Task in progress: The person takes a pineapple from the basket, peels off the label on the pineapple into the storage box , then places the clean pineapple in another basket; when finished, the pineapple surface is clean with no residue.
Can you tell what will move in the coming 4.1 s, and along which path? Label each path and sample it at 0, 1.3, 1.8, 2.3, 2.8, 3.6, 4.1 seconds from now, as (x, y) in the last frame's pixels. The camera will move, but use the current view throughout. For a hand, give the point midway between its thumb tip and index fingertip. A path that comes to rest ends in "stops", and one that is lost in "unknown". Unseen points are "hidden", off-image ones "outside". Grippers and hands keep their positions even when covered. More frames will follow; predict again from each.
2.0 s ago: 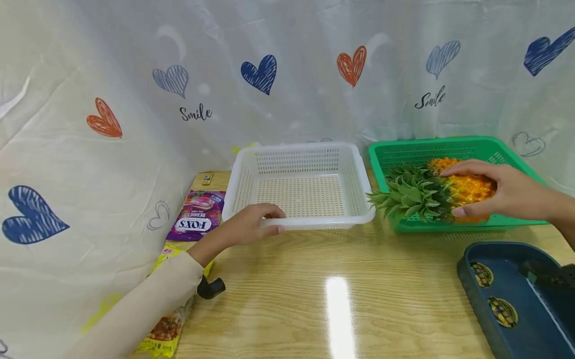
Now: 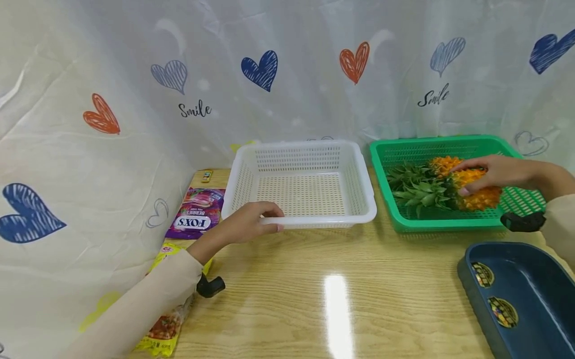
right hand: (451, 180) (450, 184) (450, 184) (450, 187) (451, 191) (455, 193) unknown

